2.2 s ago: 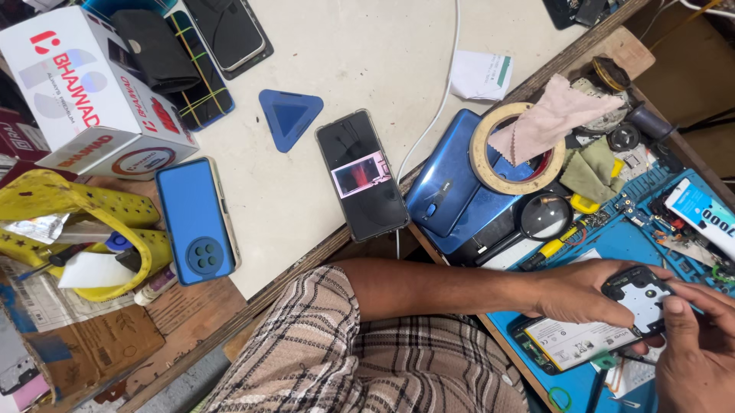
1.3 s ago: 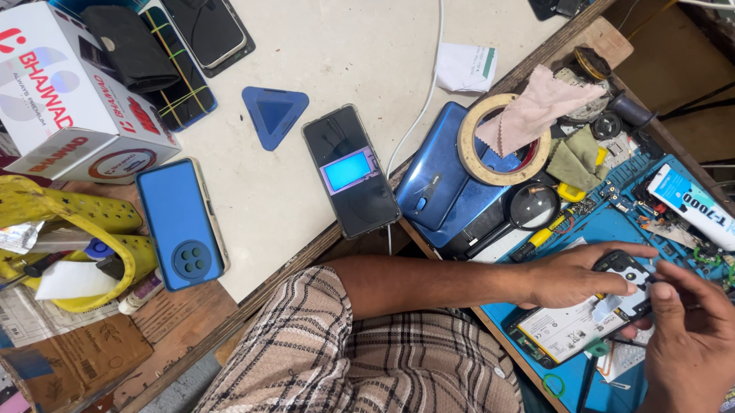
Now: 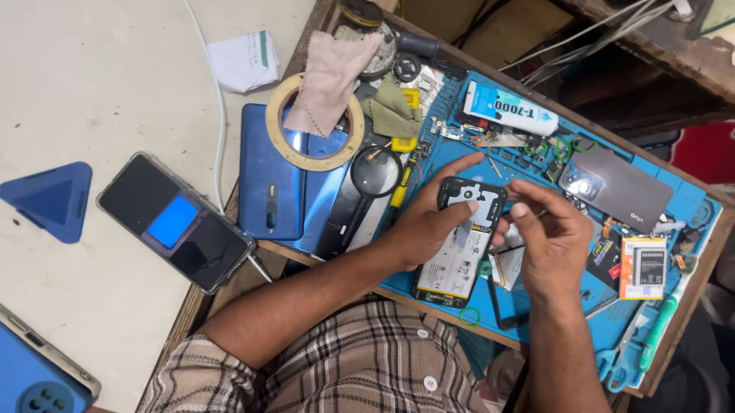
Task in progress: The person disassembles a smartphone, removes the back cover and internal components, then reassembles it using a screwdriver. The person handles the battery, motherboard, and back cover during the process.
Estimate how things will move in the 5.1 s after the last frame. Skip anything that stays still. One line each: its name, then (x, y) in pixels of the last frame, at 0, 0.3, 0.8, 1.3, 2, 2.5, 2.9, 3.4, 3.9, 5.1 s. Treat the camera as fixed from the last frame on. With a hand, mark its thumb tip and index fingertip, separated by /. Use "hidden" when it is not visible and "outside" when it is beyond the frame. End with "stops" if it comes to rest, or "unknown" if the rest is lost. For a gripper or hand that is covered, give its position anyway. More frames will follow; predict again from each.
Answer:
opened smartphone with exposed battery: (459, 242) (461, 243) (464, 240) (465, 241) (459, 239) (472, 249) (452, 244) (445, 243) (452, 254) (455, 252)
black and silver motherboard cover: (472, 203) (474, 204) (478, 203) (480, 202) (475, 198) (492, 210) (464, 204) (456, 201) (475, 212) (474, 208)
left hand: (470, 211)/(482, 161) (472, 208)/(484, 161) (465, 204)/(485, 158) (466, 206)/(481, 162) (480, 213)/(476, 160) (495, 227)/(498, 165) (471, 216)/(470, 158) (469, 213)/(469, 153) (476, 227)/(472, 169) (482, 228)/(475, 172)
right hand: (516, 204)/(516, 184) (491, 217)/(507, 182) (464, 236)/(467, 230) (464, 246)/(476, 248) (468, 250)/(462, 240) (513, 221)/(522, 194) (496, 218)/(499, 183) (475, 221)/(486, 180) (466, 209)/(463, 186) (470, 208)/(471, 189)

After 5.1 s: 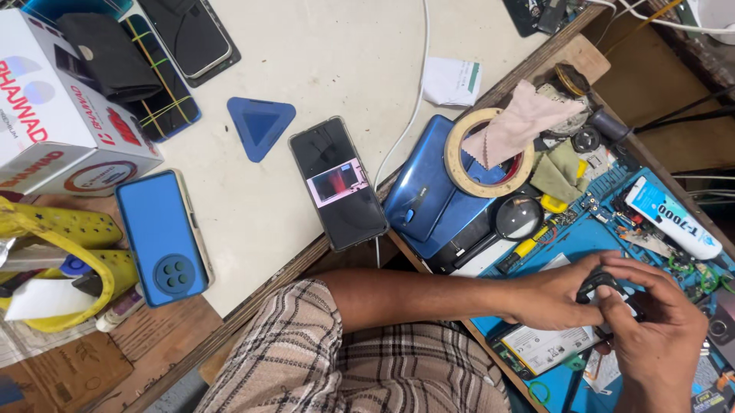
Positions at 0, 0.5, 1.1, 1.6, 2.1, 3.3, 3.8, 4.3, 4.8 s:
opened smartphone with exposed battery: (563, 325) (568, 324) (564, 321) (568, 319) (579, 319) (573, 321) (580, 327) (569, 319) (569, 320)
left hand: (606, 316)/(617, 259) (604, 316)/(622, 250) (601, 309)/(618, 245) (613, 302)/(622, 246) (626, 310)/(641, 250) (616, 306)/(629, 247) (593, 314)/(631, 252) (614, 288)/(625, 255) (594, 311)/(627, 256)
right hand: (602, 290)/(612, 273) (638, 298)/(638, 281) (641, 299)/(641, 281) (616, 309)/(640, 285) (630, 311)/(647, 297) (616, 319)/(646, 289) (624, 321)/(651, 294) (613, 315)/(644, 294) (610, 319)/(642, 302)

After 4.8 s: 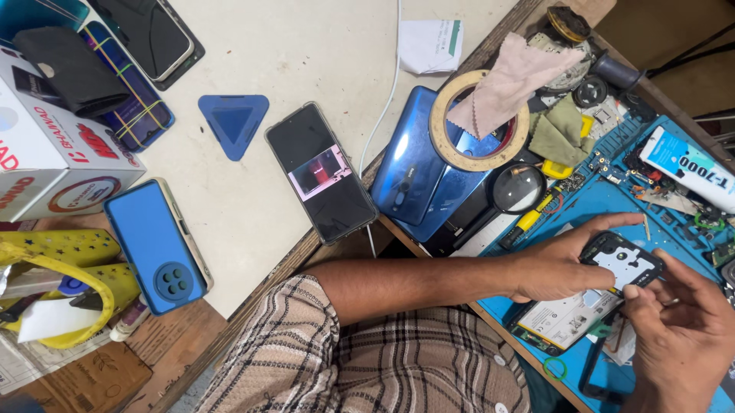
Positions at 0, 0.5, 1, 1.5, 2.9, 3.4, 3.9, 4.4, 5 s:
opened smartphone with exposed battery: (583, 294) (584, 294) (586, 291) (594, 286) (607, 309) (598, 284) (598, 280) (597, 280) (586, 287)
black and silver motherboard cover: (621, 263) (624, 261) (618, 257) (624, 250) (646, 275) (622, 243) (619, 241) (617, 240) (633, 258)
black plastic phone frame: (617, 344) (617, 344) (617, 344) (617, 344) (617, 344) (650, 336) (687, 347) (687, 336) (658, 324)
left hand: (609, 283)/(643, 221) (626, 274)/(642, 225) (629, 267)/(645, 220) (628, 256)/(642, 212) (659, 287)/(678, 231) (642, 249)/(642, 200) (633, 249)/(636, 202) (589, 201)/(639, 201) (604, 222)/(634, 213)
right hand: (629, 289)/(662, 269) (630, 288)/(661, 263) (631, 283)/(675, 249) (609, 282)/(619, 278) (630, 345)/(663, 330) (594, 362)/(697, 358) (625, 377)/(727, 368) (623, 347)/(712, 347) (604, 283)/(650, 233)

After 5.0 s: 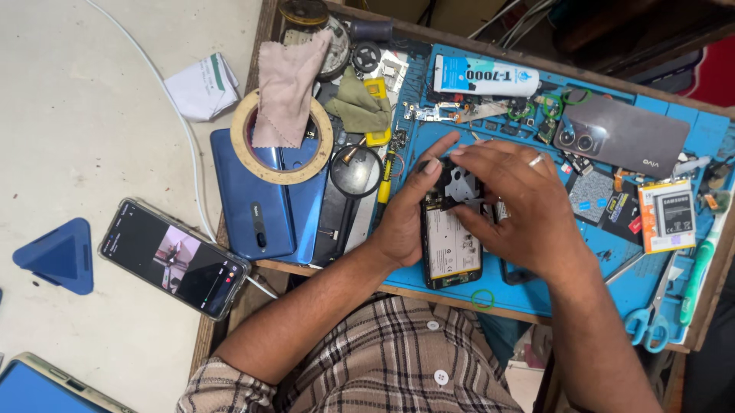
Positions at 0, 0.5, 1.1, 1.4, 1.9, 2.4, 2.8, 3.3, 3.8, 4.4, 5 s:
opened smartphone with exposed battery: (450, 223) (449, 221) (447, 211) (447, 210) (448, 208) (448, 208) (449, 208) stops
black and silver motherboard cover: (459, 185) (587, 202) (582, 222) stops
black plastic phone frame: (517, 229) (517, 229) (520, 205) (518, 205) (520, 205) (520, 207) (521, 206) (535, 208) (555, 212) (566, 195) (572, 154)
left hand: (430, 161)/(458, 135) (452, 177)/(455, 134) (399, 149)/(457, 131) (402, 149)/(455, 129) (408, 148)/(454, 127) (411, 148)/(453, 125) (410, 147)/(453, 124) (406, 145)/(454, 125) (404, 141)/(454, 123) (406, 144)/(446, 123) (398, 148)/(439, 120)
right hand: (456, 215)/(458, 158) (558, 224)/(608, 187) (497, 229)/(519, 201) (509, 217)/(521, 202) (504, 225)/(517, 213) (519, 230)/(518, 216) (511, 225)/(517, 214) (503, 228)/(514, 207) (556, 230)/(556, 213) (595, 195)/(598, 194) (583, 164)/(597, 155)

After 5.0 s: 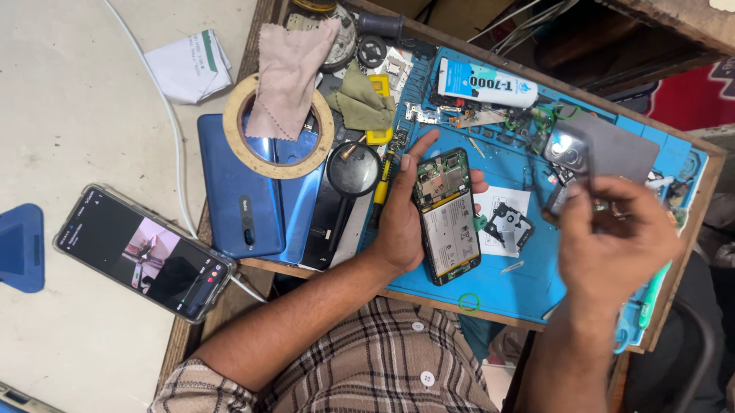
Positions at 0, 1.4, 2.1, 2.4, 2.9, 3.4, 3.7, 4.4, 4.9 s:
opened smartphone with exposed battery: (447, 216) (455, 216) (464, 221) stops
black plastic phone frame: (571, 174) (474, 179) (480, 183) (488, 181) (485, 181) (496, 179) (498, 180) (489, 182) (486, 184)
left hand: (401, 159)/(440, 132) (421, 167)/(462, 149) (437, 173)/(463, 148) (442, 178)/(462, 150) (445, 179)/(461, 151) (454, 184)/(464, 149) stops
right hand: (581, 184)/(595, 177) (460, 216)/(467, 205) (467, 219)/(474, 206) (471, 219)/(478, 206) stops

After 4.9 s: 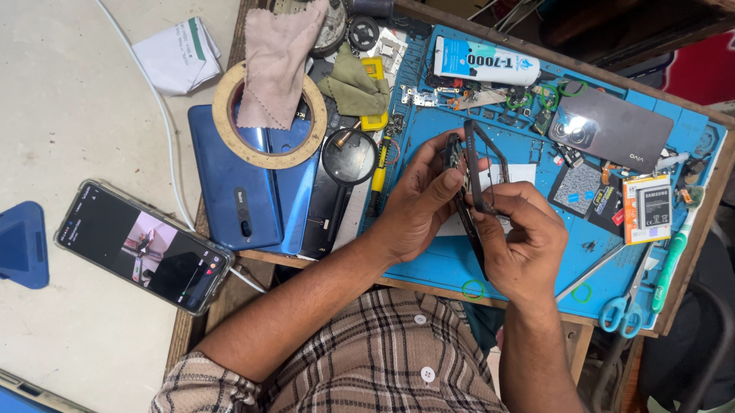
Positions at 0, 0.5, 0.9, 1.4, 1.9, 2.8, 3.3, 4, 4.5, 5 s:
opened smartphone with exposed battery: (466, 206) (468, 210) (465, 204) (467, 210) (467, 209) (455, 200) (444, 208) (451, 204) (450, 220) (458, 239)
black and silver motherboard cover: hidden hidden hidden hidden hidden hidden (508, 222) (508, 222) (508, 222) (548, 187)
black plastic phone frame: (486, 170) (474, 180) (475, 178) (505, 165) (488, 173) (461, 184) (440, 194) (443, 207) (451, 220) (460, 237)
left hand: (456, 171)/(463, 137) (455, 182)/(462, 136) (455, 179)/(459, 139) (450, 174)/(460, 137) (456, 183)/(460, 138) (414, 152)/(467, 142) (389, 148)/(461, 140) (362, 137)/(483, 134) (396, 140)/(492, 157) (411, 160)/(505, 164)
right hand: (475, 206)/(475, 197) (473, 218)/(477, 204) (457, 226)/(473, 204) (478, 207)/(480, 194) (473, 210)/(478, 197) (446, 220)/(459, 202) (497, 223)/(538, 185) (482, 282)/(492, 269) (509, 242)/(541, 204) (575, 198)/(587, 175)

